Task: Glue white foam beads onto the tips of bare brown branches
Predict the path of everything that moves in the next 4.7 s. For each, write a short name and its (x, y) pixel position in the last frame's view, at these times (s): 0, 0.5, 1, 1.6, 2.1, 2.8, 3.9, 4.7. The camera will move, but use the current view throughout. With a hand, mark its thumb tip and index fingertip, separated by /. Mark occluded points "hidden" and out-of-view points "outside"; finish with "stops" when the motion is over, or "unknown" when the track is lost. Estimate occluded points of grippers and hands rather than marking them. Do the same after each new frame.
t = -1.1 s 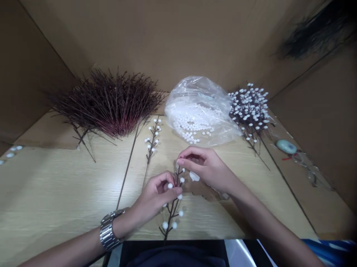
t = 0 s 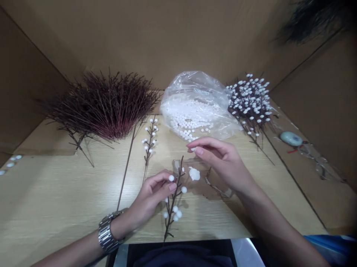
white foam bead: hidden (186, 164) (180, 173) (179, 175) stops
right hand: (193, 150)/(189, 148) (187, 163)/(182, 161) (181, 174)/(179, 170) (182, 176)/(180, 172) (181, 178)/(180, 174) (180, 178)/(179, 175) (194, 161)/(194, 164) (205, 150)/(202, 163)

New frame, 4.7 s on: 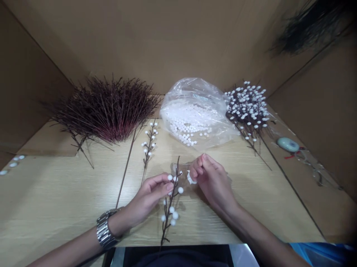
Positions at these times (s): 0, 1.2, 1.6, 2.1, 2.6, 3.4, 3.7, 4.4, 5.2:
brown branch with white beads: (171, 200) (172, 199) (170, 202) (169, 205) (168, 212) (167, 212) (166, 206) (162, 203) (161, 204)
white foam bead: (175, 179) (176, 179) (175, 180) (176, 182) (178, 188) hidden hidden hidden hidden
left hand: (175, 184)/(173, 187) (173, 185)/(175, 184) (174, 186)/(175, 186) (174, 190)/(176, 190) (177, 193)/(179, 194) (172, 188)/(173, 192) (171, 185)/(171, 191) (170, 181)/(165, 188) (168, 187)/(166, 188)
right hand: (202, 154)/(199, 167) (223, 143)/(221, 162) (208, 144)/(201, 142) (197, 143)/(191, 144) (188, 176)/(185, 177) (175, 173)/(175, 175) (181, 166)/(175, 165) (177, 179)/(172, 175) (175, 184)/(165, 177)

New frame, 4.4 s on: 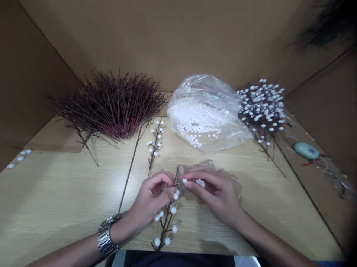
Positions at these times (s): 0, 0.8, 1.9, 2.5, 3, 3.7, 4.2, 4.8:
brown branch with white beads: (169, 209) (168, 210) (167, 213) (167, 213) (171, 213) (172, 217) (172, 216) (178, 213)
white foam bead: (184, 181) (178, 185) hidden hidden (182, 182) (184, 183) (184, 186) hidden
left hand: (178, 186)/(173, 193) (175, 191)/(173, 192) (176, 193)/(175, 194) (177, 191)/(175, 191) (180, 186)/(175, 192) (180, 187)/(179, 191) (181, 190)/(178, 194) (175, 184)/(176, 181)
right hand: (186, 184)/(181, 180) (183, 189)/(174, 182) (182, 189)/(173, 185) (181, 190)/(171, 185) (203, 142)/(198, 142) (196, 139)/(192, 141) (193, 153)/(186, 154) (184, 174)/(182, 175)

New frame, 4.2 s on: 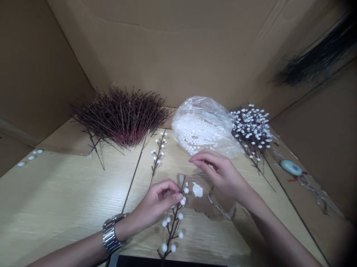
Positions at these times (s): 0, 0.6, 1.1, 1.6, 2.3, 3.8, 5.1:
brown branch with white beads: (175, 218) (181, 213) (179, 215) (178, 213) (177, 208) (178, 214) (291, 163)
left hand: (184, 194)/(180, 199) (178, 188)/(179, 186) (182, 192)/(180, 196) (181, 191)/(178, 197) (181, 187)/(179, 195) (187, 178)/(184, 178) (172, 171)/(173, 168)
right hand: (195, 161)/(189, 162) (188, 178)/(185, 180) (184, 181)/(182, 182) (191, 176)/(187, 173) (184, 186)/(182, 183) outside (300, 189)/(275, 185)

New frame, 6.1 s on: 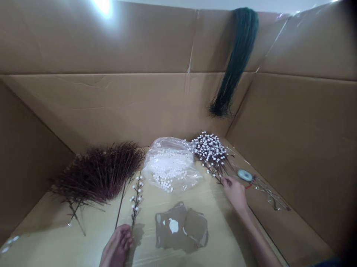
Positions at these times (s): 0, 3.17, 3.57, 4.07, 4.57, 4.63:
brown branch with white beads: (215, 174) (220, 182) stops
bare brown branch: hidden (123, 196) (157, 214) (160, 209) (160, 208) (160, 206)
small cardboard piece: (195, 226) (195, 226) (196, 228) (201, 215) (179, 216) (179, 216)
right hand: (221, 177)/(221, 179) (192, 264)/(188, 241) (199, 236)/(200, 214) (201, 217)/(204, 197) (179, 215)/(173, 205) (180, 216)/(174, 206)

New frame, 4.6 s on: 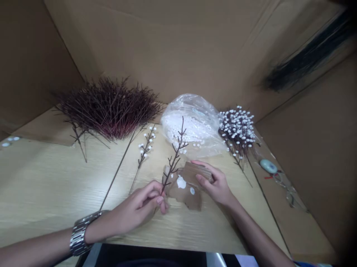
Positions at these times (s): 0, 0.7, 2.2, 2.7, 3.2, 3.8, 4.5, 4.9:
bare brown branch: (175, 157) (173, 155) (172, 148) (169, 150) stops
right hand: (195, 176)/(189, 164) (196, 179)/(190, 173) (197, 177)/(193, 172) (197, 178)/(193, 173) (196, 178)/(192, 174) (198, 177)/(194, 172) (195, 178)/(191, 176) (198, 177)/(196, 175)

